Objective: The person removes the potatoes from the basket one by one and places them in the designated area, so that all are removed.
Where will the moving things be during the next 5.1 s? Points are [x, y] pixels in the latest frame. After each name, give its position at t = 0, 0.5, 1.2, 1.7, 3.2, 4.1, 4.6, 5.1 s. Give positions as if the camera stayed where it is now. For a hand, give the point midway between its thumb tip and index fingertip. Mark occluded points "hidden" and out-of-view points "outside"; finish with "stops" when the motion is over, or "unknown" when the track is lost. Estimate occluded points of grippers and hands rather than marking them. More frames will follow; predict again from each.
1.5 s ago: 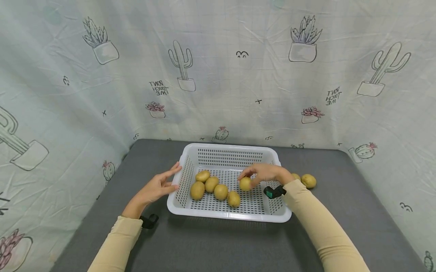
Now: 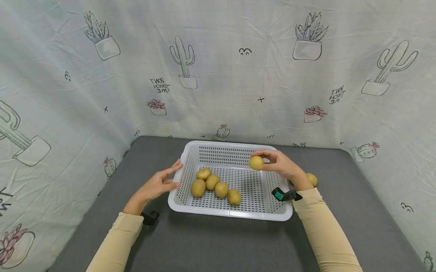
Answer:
small yellow potato: [256, 162] [274, 155] [301, 162] [314, 171] [324, 181] stops
right hand: [254, 162] [272, 155] [301, 160] [313, 168] [324, 178] [329, 178] [328, 169] [316, 160]

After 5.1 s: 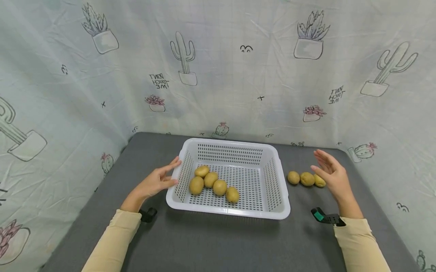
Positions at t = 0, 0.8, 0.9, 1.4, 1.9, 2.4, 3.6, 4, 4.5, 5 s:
right hand: [314, 159] [268, 145] [264, 145] [240, 146] [229, 159] [225, 172] [229, 190] [229, 192] [229, 195] [228, 195]

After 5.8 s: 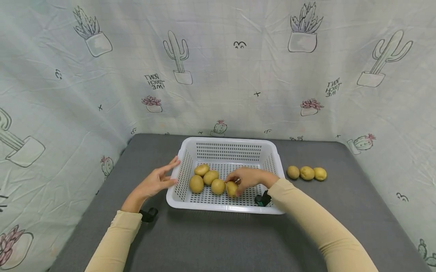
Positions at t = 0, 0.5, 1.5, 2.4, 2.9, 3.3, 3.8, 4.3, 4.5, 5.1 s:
oval yellow potato: [232, 189] [230, 182] [236, 165] [272, 149] [306, 157] [325, 161] [332, 168] [332, 174] stops
right hand: [228, 190] [227, 183] [232, 165] [273, 149] [310, 156] [328, 160] [333, 167] [334, 172] stops

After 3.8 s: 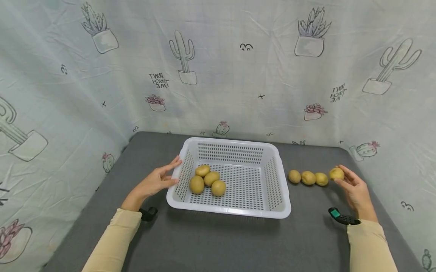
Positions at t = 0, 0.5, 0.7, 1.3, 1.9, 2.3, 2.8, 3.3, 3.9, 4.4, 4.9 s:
right hand: [336, 173] [336, 178] [335, 178] [336, 178] [344, 176] [347, 172] [324, 166] [300, 156] [260, 146] [230, 157] [219, 171]

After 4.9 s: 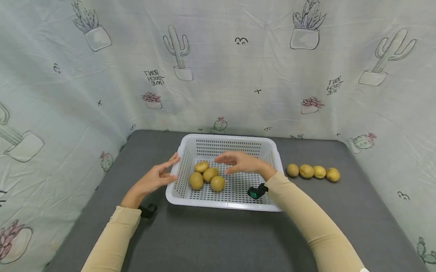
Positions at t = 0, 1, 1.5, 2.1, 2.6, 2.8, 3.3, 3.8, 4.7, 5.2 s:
round yellow potato: [217, 184] [217, 184] [217, 184] [219, 185] [219, 186] [219, 186] [219, 180] [222, 165] [239, 149] [280, 145]
right hand: [217, 168] [214, 182] [215, 183] [216, 186] [215, 186] [216, 186] [215, 180] [216, 166] [236, 148] [278, 143]

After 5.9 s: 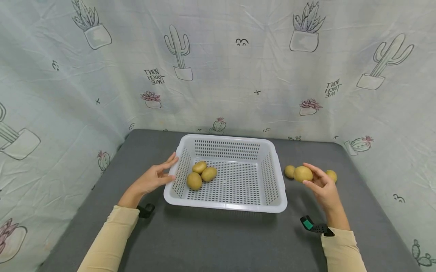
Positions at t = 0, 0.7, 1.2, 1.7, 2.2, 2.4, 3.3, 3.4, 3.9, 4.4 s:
round yellow potato: [303, 175] [294, 188] [294, 190] [295, 189] [295, 188] [294, 188] [294, 188] [294, 188] [294, 188] hidden
right hand: [304, 174] [295, 187] [294, 189] [295, 188] [298, 187] [301, 185] [305, 162] [300, 157] [271, 146] [242, 138]

